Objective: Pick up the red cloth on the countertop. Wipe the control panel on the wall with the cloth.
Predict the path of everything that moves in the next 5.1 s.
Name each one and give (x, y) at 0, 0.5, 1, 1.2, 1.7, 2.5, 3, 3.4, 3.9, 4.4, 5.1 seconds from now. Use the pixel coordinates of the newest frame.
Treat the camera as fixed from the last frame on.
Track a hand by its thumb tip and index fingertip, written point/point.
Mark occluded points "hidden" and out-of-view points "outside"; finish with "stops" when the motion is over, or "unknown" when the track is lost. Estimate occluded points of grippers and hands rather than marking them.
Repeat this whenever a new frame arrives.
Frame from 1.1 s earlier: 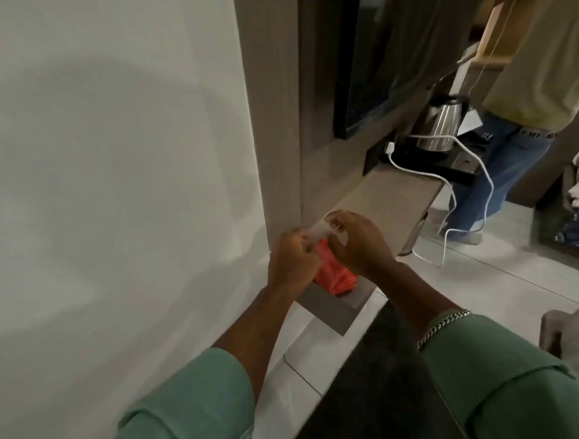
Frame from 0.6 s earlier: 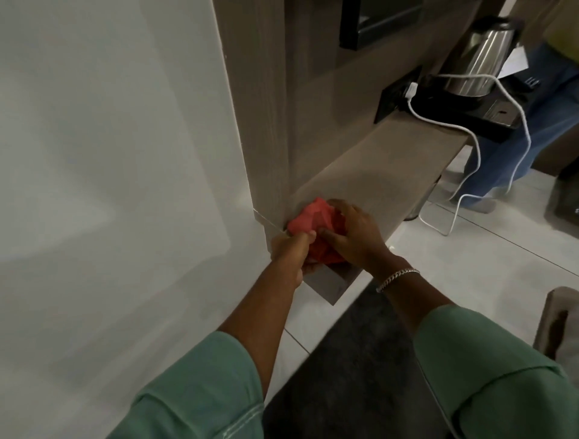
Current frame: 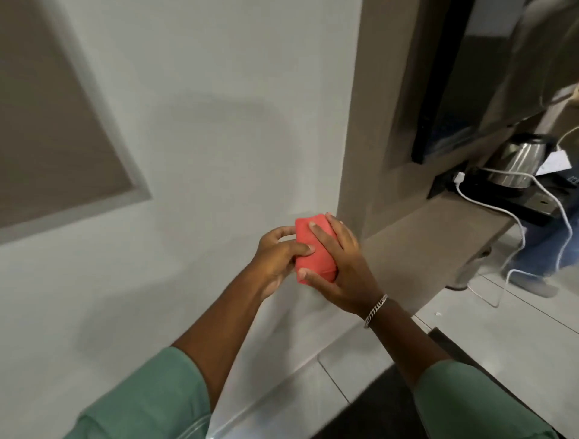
red cloth: (315, 249) outside outside outside outside outside outside outside outside outside outside
left hand: (307, 249)/(300, 232) outside unknown
right hand: (294, 268)/(306, 220) outside outside outside outside outside outside outside outside outside outside

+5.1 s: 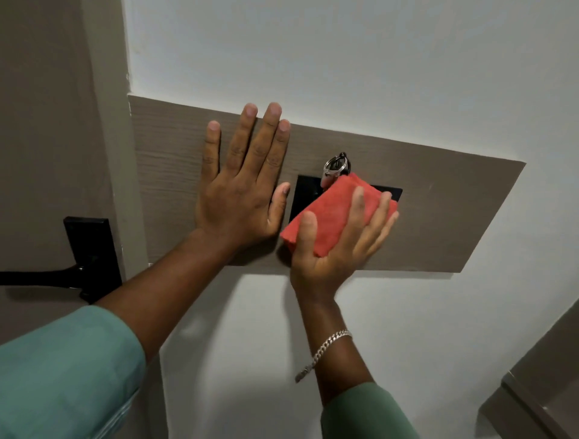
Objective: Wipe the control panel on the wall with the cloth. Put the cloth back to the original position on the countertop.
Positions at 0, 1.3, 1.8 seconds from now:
red cloth: (337, 215) (481, 343) outside
left hand: (282, 177)/(274, 117) (482, 328)/(479, 314) outside/(571, 418)
right hand: (311, 211)/(354, 189) (499, 349)/(500, 319) outside

